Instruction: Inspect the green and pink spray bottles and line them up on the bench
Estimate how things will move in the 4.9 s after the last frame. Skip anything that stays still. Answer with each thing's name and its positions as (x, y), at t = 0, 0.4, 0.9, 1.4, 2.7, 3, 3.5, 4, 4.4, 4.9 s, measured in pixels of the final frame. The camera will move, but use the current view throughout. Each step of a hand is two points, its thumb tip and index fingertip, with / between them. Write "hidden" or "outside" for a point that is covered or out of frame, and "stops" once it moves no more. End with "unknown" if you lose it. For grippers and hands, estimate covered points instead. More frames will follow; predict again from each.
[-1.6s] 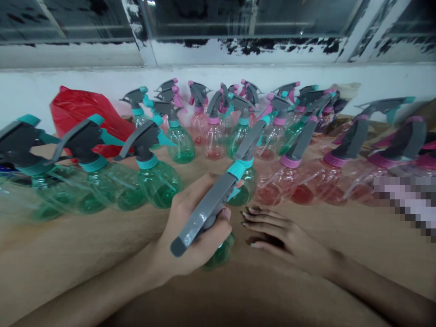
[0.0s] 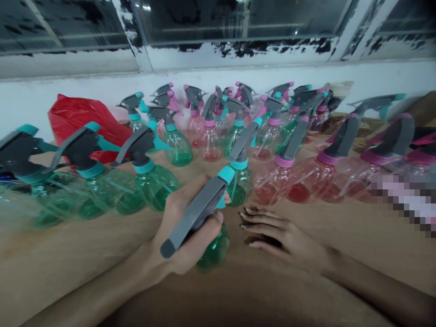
green spray bottle: (206, 225) (208, 222) (209, 223) (206, 226) (192, 174) (192, 166) stops
green spray bottle: (240, 168) (240, 168) (240, 168) (240, 168) (240, 168) (240, 168) (240, 170) (238, 232) (220, 257) (220, 237)
left hand: (221, 212)/(228, 205) (221, 203)/(219, 201) (226, 198)/(228, 186) (237, 221)/(223, 189) (168, 234)/(177, 223) (183, 225)/(190, 222) (218, 233)/(222, 231) (237, 232)/(223, 185) (245, 232)/(247, 211) (229, 214)/(250, 192)
right hand: (255, 247)/(242, 231) (255, 248)/(242, 231) (245, 251)/(240, 223) (195, 266)/(214, 213) (192, 195)/(204, 162) (240, 191)/(243, 176) (229, 185)/(247, 162) (223, 251)/(242, 206) (197, 303)/(224, 231) (256, 255)/(247, 225)

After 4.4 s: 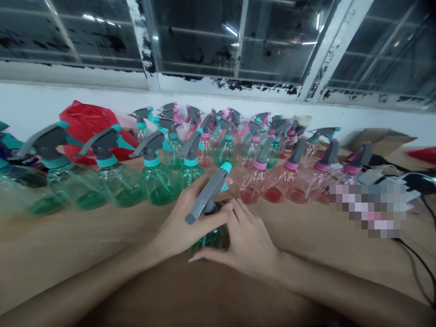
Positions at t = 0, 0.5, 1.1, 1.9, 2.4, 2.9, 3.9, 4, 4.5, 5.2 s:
green spray bottle: (211, 213) (210, 203) stops
left hand: (228, 205)/(230, 191) (217, 195)/(233, 179) (218, 196)/(225, 189) (216, 194)/(224, 189) (217, 195)/(224, 185) (220, 195)/(230, 180) (218, 196)/(223, 192) (218, 197)/(222, 192) (218, 194)/(224, 185) (220, 192)/(225, 183)
right hand: (190, 260)/(213, 214) (238, 241)/(232, 218) (239, 239)/(229, 219) (240, 238)/(230, 220) stops

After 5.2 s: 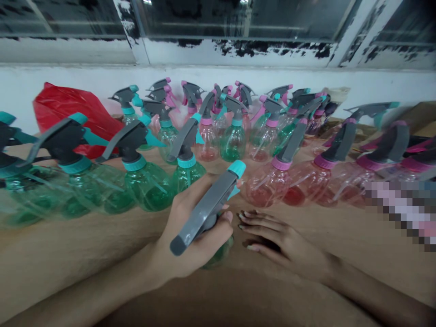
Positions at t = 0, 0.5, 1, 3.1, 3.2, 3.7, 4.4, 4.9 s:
left hand: (226, 210)/(234, 197) (224, 213)/(237, 198) (219, 220)/(236, 205) (220, 214)/(229, 213) (224, 214)/(240, 201) (224, 215)/(236, 198) (227, 212)/(237, 200) (221, 217)/(233, 214)

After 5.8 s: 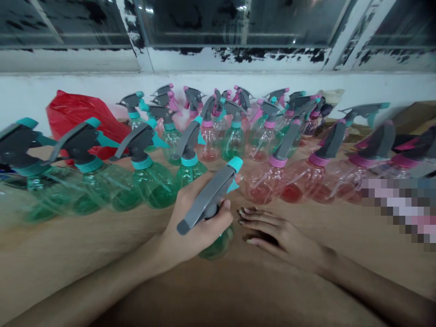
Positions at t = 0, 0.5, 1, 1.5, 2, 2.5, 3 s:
green spray bottle: (213, 213) (239, 208) (234, 182) (232, 169) (231, 165) stops
left hand: (223, 201)/(230, 195) (274, 200)/(255, 168) (204, 247)/(211, 225) (221, 271)/(226, 232) (241, 273)/(247, 231) (273, 290)/(279, 239) (266, 252)/(278, 253)
right hand: (251, 244)/(239, 227) (229, 253)/(238, 206) (225, 205)/(239, 184) (222, 187)/(241, 160) (289, 182)/(293, 181) (265, 176)/(284, 148) (264, 180)/(276, 163)

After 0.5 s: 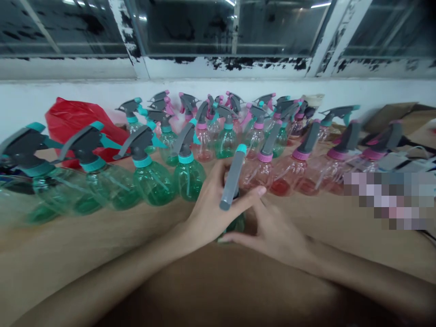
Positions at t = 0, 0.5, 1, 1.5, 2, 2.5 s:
green spray bottle: (232, 198) (228, 177) (226, 166) (225, 162) stops
left hand: (260, 188)/(244, 163) (202, 236)/(207, 217) (218, 260)/(222, 225) (237, 261)/(241, 223) (266, 274)/(271, 229) (258, 238)/(268, 239)
right hand: (224, 238)/(231, 199) (220, 198)/(232, 180) (217, 183)/(234, 159) (275, 175)/(280, 175) (255, 171)/(271, 146) (254, 175)/(265, 160)

